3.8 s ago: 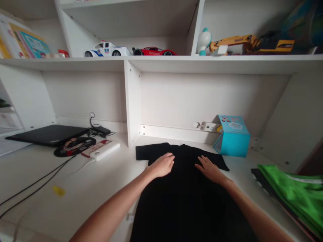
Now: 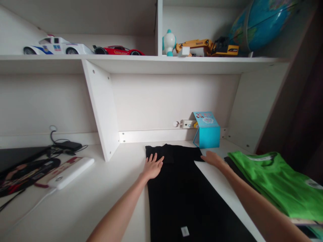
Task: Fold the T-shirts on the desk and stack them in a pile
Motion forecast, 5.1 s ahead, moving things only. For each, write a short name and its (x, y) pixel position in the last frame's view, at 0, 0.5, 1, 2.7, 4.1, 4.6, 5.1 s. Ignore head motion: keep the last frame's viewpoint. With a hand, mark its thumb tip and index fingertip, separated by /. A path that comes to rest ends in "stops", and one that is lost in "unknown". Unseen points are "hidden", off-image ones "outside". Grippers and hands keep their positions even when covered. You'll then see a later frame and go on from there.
black T-shirt with white print: (184, 195) (184, 194) (176, 200) (169, 179) (176, 209) (176, 209) (180, 224)
left hand: (163, 162)/(163, 156) (161, 160)/(160, 151) (155, 156)/(153, 147) (154, 159)/(154, 152) (166, 165)/(156, 155) outside outside/(173, 240)
right hand: (202, 156)/(204, 155) (194, 149)/(197, 151) (159, 152)/(160, 151) unknown

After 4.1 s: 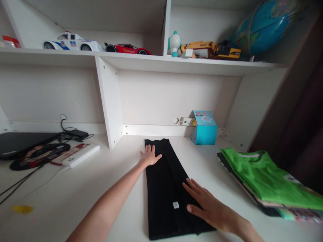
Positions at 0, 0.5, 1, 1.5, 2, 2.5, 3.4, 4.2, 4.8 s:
black T-shirt with white print: (168, 185) (168, 185) (171, 198) (166, 179) (166, 182) (174, 141) (168, 180) (164, 176) (163, 176)
left hand: (163, 156)/(155, 147) outside/(168, 222) (155, 203)/(164, 201) (152, 153)/(151, 154) (150, 158)/(150, 157) (150, 136)/(152, 132) (163, 175)/(155, 163) unknown
right hand: (188, 207)/(184, 184) outside/(192, 213) (205, 188)/(198, 188) (178, 155)/(178, 155) (177, 159)/(179, 160) (182, 153)/(182, 148) (182, 180)/(181, 172) (168, 173)/(172, 162) (168, 174)/(173, 162)

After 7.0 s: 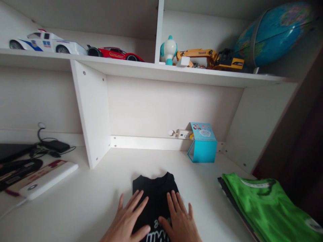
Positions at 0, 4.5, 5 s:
pile of folded T-shirts: (267, 210) (34, 209) (11, 219)
white T-shirt with black stripes: hidden (71, 179) (66, 190)
right hand: (160, 216)/(167, 194) (82, 200)/(86, 184) (64, 227)/(63, 214)

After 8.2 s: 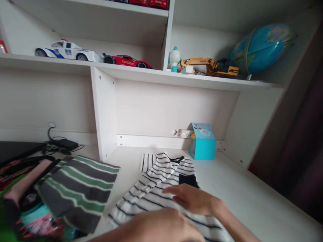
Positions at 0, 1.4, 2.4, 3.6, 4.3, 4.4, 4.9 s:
white T-shirt with black stripes: (159, 192) (158, 198) (179, 180) (168, 188) (163, 198) (163, 198) (162, 194)
right hand: (176, 198)/(163, 194) (192, 182)/(192, 177) (165, 145)/(154, 131) unknown

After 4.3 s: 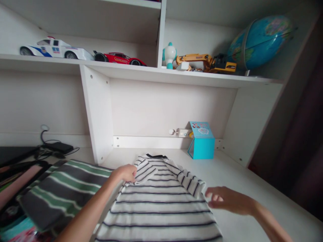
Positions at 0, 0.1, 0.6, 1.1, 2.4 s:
white T-shirt with black stripes: (160, 202) (161, 202) (160, 197) (159, 195) (165, 205)
left hand: (135, 181)/(137, 179) (142, 183)/(141, 180) (149, 178)/(146, 174) (124, 152)/(125, 147) (151, 168)/(149, 161)
right hand: (208, 204)/(205, 199) (203, 193)/(201, 188) (201, 150)/(201, 156) (201, 159)/(200, 155) (228, 241)/(221, 214)

